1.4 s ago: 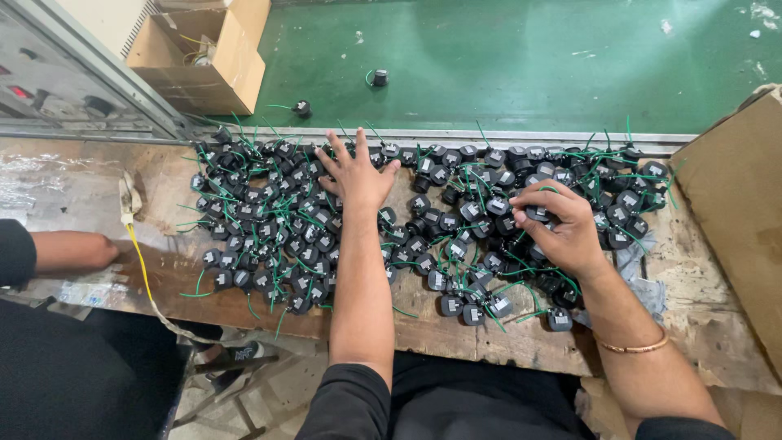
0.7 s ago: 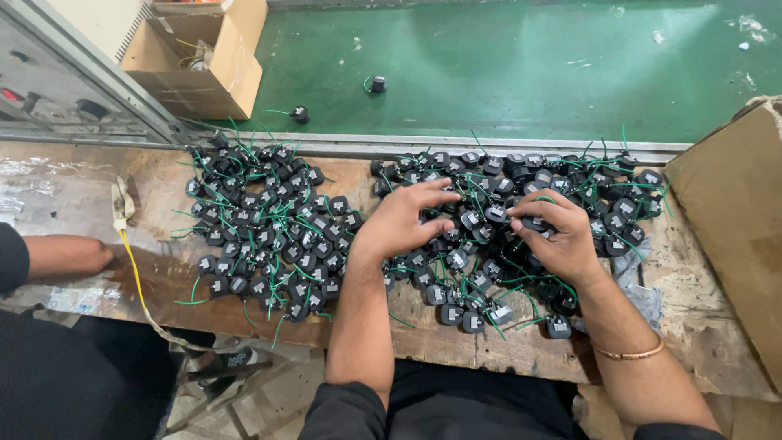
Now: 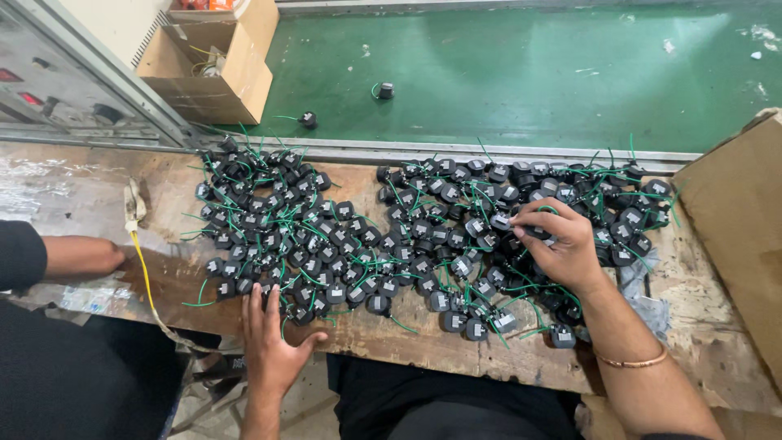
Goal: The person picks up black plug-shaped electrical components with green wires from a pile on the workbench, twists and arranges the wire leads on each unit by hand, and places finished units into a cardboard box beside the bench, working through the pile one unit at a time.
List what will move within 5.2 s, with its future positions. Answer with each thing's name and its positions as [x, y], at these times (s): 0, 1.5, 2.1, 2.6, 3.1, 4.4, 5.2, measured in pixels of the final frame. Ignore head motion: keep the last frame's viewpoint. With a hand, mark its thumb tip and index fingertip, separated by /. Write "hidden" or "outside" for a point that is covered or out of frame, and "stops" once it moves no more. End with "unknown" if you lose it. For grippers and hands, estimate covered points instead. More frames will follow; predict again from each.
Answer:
pile of black components with green wires: [422, 244] [426, 236] [435, 239] [441, 235] [433, 236] stops
black component with green wire: hidden hidden hidden hidden hidden [479, 244] [494, 233]
left hand: [326, 333]/[273, 285] [257, 230]/[228, 211] [332, 245]/[312, 222] [408, 246]/[408, 212] [419, 253]/[410, 228] [488, 203]/[495, 189] [500, 220]/[483, 204]
right hand: [517, 230]/[515, 221] [516, 230]/[517, 222] [508, 234]/[509, 227] [507, 236]/[505, 230] [514, 236]/[512, 226] [476, 275]/[493, 239] [485, 245]/[490, 205]

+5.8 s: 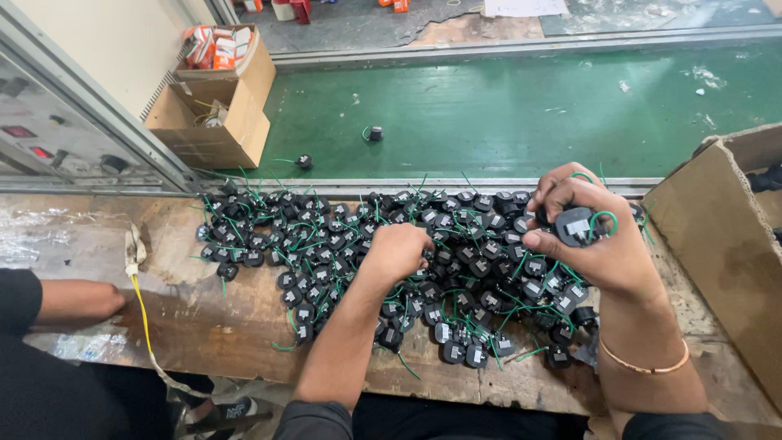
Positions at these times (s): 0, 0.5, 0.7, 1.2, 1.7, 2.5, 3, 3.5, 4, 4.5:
black component with green wire: [545, 216] [541, 224] [541, 208] [537, 207] [545, 210] [488, 209] hidden hidden hidden hidden
black component with green wire: [577, 226] [569, 238] [566, 218] [561, 218] [568, 222] [507, 221] [511, 238] [553, 236] [592, 211] [525, 228]
black component with green wire: hidden hidden hidden hidden hidden [459, 215] [480, 228] [520, 225] [566, 189] [498, 214]
left hand: [424, 258]/[431, 246] [438, 241]/[443, 236] [446, 232]/[447, 221] [438, 263]/[441, 247] [433, 235]/[446, 230] [451, 200]/[451, 191] [468, 229]/[461, 213] [454, 230]/[439, 216] [449, 228]/[445, 224] [455, 202]/[450, 194]
right hand: [522, 241]/[552, 225] [513, 250]/[549, 237] [514, 227]/[525, 204] [512, 231]/[520, 202] [518, 237]/[524, 205] [468, 231]/[467, 198] [469, 253]/[474, 219] [500, 243]/[507, 210] [545, 210]/[551, 182] [500, 246]/[482, 209]

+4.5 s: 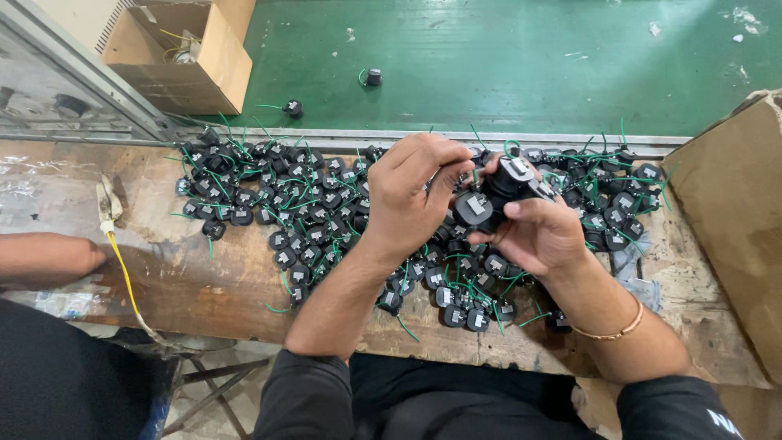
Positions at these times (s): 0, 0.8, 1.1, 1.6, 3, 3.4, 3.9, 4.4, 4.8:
black component with green wire: hidden [515, 194] [568, 165] hidden hidden hidden hidden hidden hidden
black component with green wire: [541, 192] [550, 213] [603, 189] hidden hidden hidden hidden hidden hidden
black component with green wire: [512, 175] [537, 184] [597, 154] hidden hidden hidden hidden hidden hidden
black component with green wire: [474, 209] [485, 207] [527, 171] hidden hidden hidden hidden hidden hidden
black component with green wire: hidden hidden hidden hidden [520, 187] [500, 214] [563, 187] [525, 194] [505, 221]
black component with green wire: hidden hidden hidden hidden hidden hidden hidden [481, 203] [476, 230]
left hand: [466, 161]/[463, 152] [486, 187]/[464, 173] [486, 184]/[477, 160] [427, 215]/[434, 209] [482, 172]/[494, 162] [506, 195]/[484, 181] [457, 189]/[458, 174] [475, 185]/[487, 174] [482, 189]/[495, 180]
right hand: [512, 210]/[494, 169] [493, 218]/[519, 174] [544, 198]/[577, 147] [737, 120]/[772, 70] [514, 208]/[534, 115] [485, 230]/[492, 153] [526, 176]/[540, 158] [490, 225]/[495, 155] [476, 253]/[470, 209]

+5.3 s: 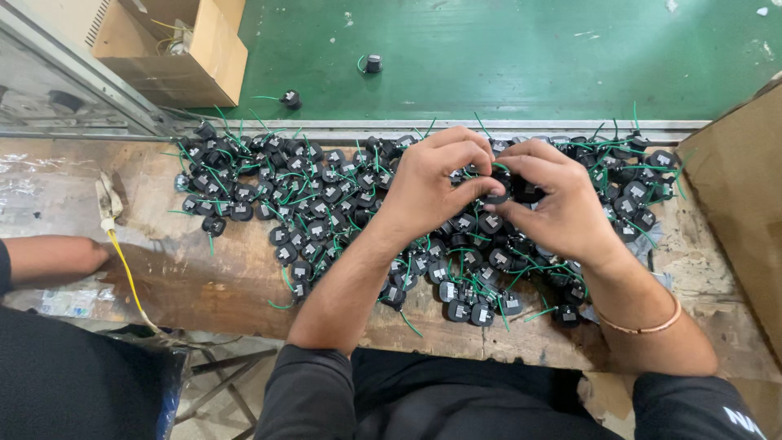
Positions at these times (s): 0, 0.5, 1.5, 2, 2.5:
black component with green wire: [525, 191] [570, 175] hidden hidden hidden
black component with green wire: [494, 196] [546, 171] [562, 160] [508, 216] [514, 213]
black component with green wire: hidden hidden [431, 182] [483, 212] [487, 214]
left hand: [498, 189]/[478, 169] [450, 147]/[431, 149] [431, 164]/[431, 160] [486, 175]/[486, 168] [495, 196]/[482, 177]
right hand: [494, 207]/[494, 163] [519, 194]/[540, 156] [534, 163]/[528, 141] [472, 241]/[468, 194] [471, 233]/[481, 198]

